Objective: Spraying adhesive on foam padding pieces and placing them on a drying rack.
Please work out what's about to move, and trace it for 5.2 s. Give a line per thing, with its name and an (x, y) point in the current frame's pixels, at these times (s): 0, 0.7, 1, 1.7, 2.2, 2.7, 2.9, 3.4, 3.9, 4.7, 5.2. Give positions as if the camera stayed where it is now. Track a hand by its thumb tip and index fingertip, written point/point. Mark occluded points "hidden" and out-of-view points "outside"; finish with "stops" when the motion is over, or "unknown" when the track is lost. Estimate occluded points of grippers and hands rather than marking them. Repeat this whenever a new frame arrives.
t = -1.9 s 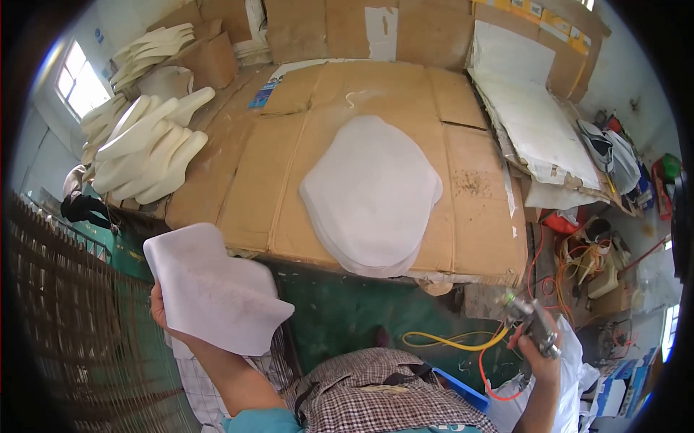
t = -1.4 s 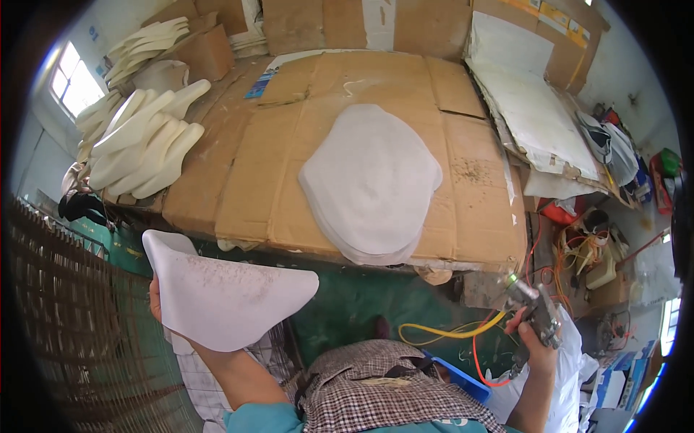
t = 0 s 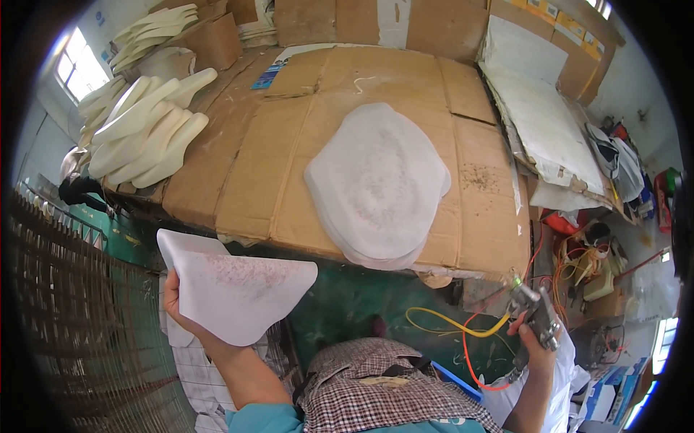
metal spray gun: (538, 310) (533, 303) (498, 201) (449, 208) stops
white foam padding sheet: (236, 290) (250, 284) (263, 280) (260, 353) (190, 377) stops
white foam padding sheet: (377, 183) (377, 183) (377, 183) (377, 183) (377, 183) (377, 183) (383, 178) (348, 239) (325, 270) (234, 371) (234, 371)
left hand: (176, 272)/(193, 243) (185, 269)/(202, 239) (199, 276)/(203, 257) (194, 397)/(192, 385) outside (254, 367)/(252, 360) (301, 322)/(300, 312) (340, 296)/(337, 285) (304, 343)/(300, 332) (247, 432)/(243, 432) (214, 379)/(208, 371)
right hand: (523, 325)/(530, 302) (521, 316)/(525, 288) (491, 214)/(496, 203) (262, 306)/(257, 299) (209, 377)/(205, 369) (340, 249)/(342, 241) (378, 239)/(381, 234) (372, 223)/(377, 213) (368, 223)/(366, 222) (246, 347)/(244, 345) (420, 237)/(417, 223)

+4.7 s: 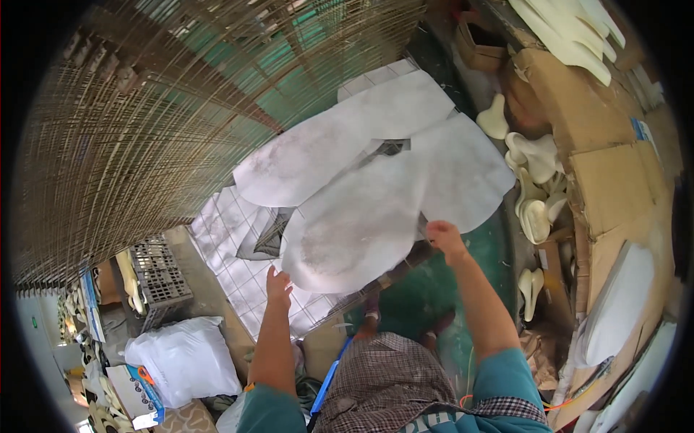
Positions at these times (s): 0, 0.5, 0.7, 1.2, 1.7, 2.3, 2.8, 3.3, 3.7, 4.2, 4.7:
metal spray gun: (602, 369) (602, 369) (602, 369) (605, 374) outside hidden hidden hidden hidden hidden hidden
left hand: (288, 275)/(276, 265) (464, 278)/(466, 257) unknown
right hand: (430, 232)/(429, 227) (591, 360)/(601, 353) (582, 370)/(593, 363) (587, 384)/(598, 380) outside outside outside outside outside outside outside

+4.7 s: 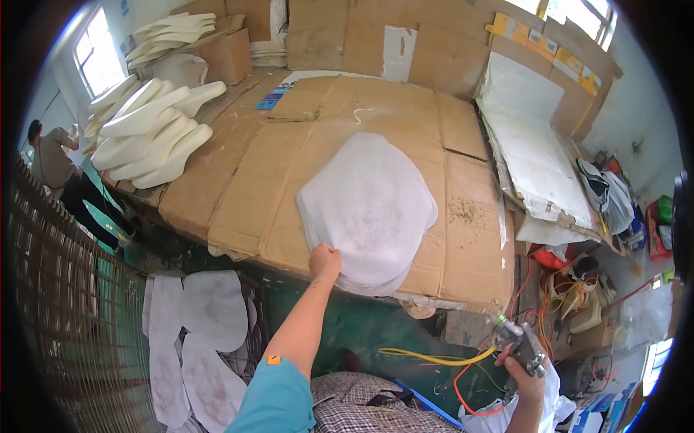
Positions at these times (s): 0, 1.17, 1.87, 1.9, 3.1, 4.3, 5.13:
metal spray gun: (522, 345) (517, 359) (486, 376) (486, 372) (518, 371) (484, 251) (441, 243)
white foam padding sheet: (367, 211) (188, 298) (196, 333) (197, 333) (214, 330) (217, 334) (244, 404)
left hand: (334, 252)/(329, 253) (131, 295)/(147, 271) (134, 323)/(136, 305) (134, 322)/(138, 305) (157, 312)/(165, 285) (163, 323)/(176, 304) outside
right hand: (508, 358)/(518, 331) (504, 372)/(509, 352) (474, 395)/(483, 362) (472, 387)/(480, 356) (504, 385)/(511, 364) (473, 262)/(481, 248) (258, 343)/(252, 340)

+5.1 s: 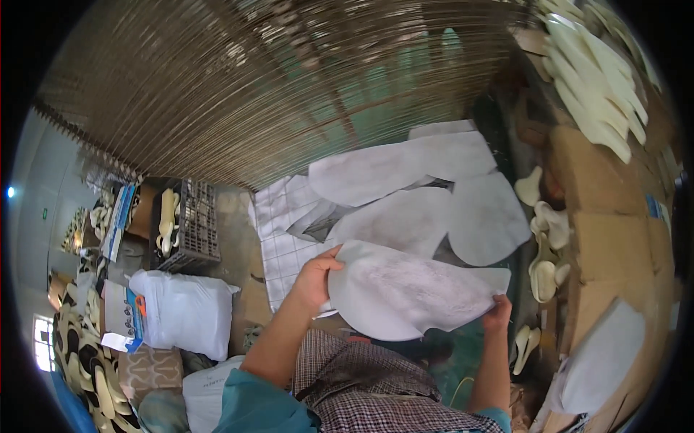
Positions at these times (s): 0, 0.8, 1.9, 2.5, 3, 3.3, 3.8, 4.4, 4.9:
white foam padding sheet: (412, 290) (290, 206) stops
white foam padding sheet: (600, 357) (600, 357) (570, 357) (451, 298) (290, 267) (305, 269) stops
wire grid rack shelf: hidden hidden hidden hidden hidden hidden (312, 126) (378, 183) (435, 229)
left hand: (339, 264)/(354, 245) (300, 255)/(300, 250) (531, 360)/(536, 349) (383, 291)/(386, 279) (241, 268)/(238, 260) (259, 267)/(259, 263) (215, 141)/(225, 131) (288, 255)/(295, 255) (425, 270)/(424, 261)
right hand: (493, 297)/(490, 286) (422, 280)/(427, 273) (594, 378)/(603, 382) (507, 326)/(509, 323) (331, 301)/(333, 301) (364, 309)/(366, 307) (408, 329)/(409, 327) (488, 379)/(489, 376) (569, 422)/(581, 420)

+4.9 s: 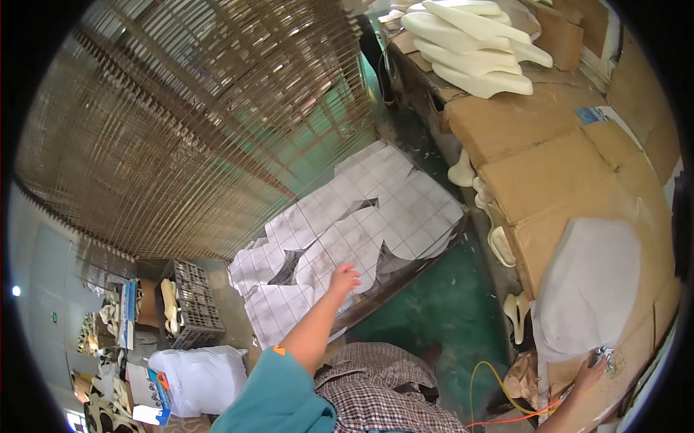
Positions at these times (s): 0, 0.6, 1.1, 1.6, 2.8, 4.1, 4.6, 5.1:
metal spray gun: (602, 358) (603, 378) outside outside outside outside stops
white foam padding sheet: (588, 287) (588, 287) (588, 287) (588, 287) (588, 287) (589, 285) (592, 284) (601, 282)
left hand: (356, 274)/(356, 269) (360, 323)/(361, 317) (398, 316)/(401, 312) (388, 308)/(391, 306) (419, 310)/(421, 308) (535, 294)/(530, 291) (544, 291)/(543, 288) (564, 232)/(570, 224)
right hand: (592, 362)/(606, 354) (593, 384)/(602, 380) outside outside outside outside outside outside

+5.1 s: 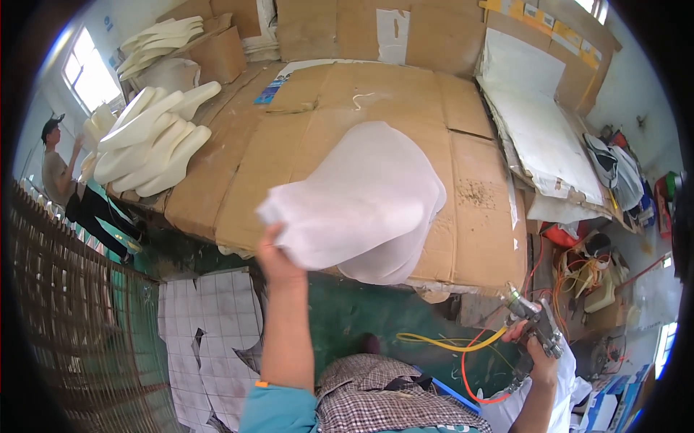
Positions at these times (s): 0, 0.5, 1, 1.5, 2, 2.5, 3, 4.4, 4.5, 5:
metal spray gun: (538, 323) (534, 343) (518, 366) (503, 374) (511, 358) (518, 340) (524, 293) (429, 217) stops
white foam padding sheet: (352, 206) (204, 303) (207, 333) (201, 333) (205, 326) (221, 315) (229, 299) (224, 339) (213, 329) (154, 306)
left hand: (276, 227)/(281, 210) (150, 312)/(160, 280) (149, 323)/(161, 298) (149, 316)/(162, 292) (153, 309)/(170, 289) (163, 299)/(178, 277) (163, 298)/(178, 271) (163, 351)/(167, 339) (161, 352)/(164, 342) (160, 370)/(159, 372)
right hand: (529, 338)/(530, 309) (519, 358)/(529, 327) (506, 382)/(517, 348) (487, 393)/(498, 357) (499, 373)/(509, 339) (505, 356)/(513, 323) (508, 312)/(513, 281) (268, 291)/(262, 291) (247, 280)/(244, 275) (190, 286)/(191, 277)

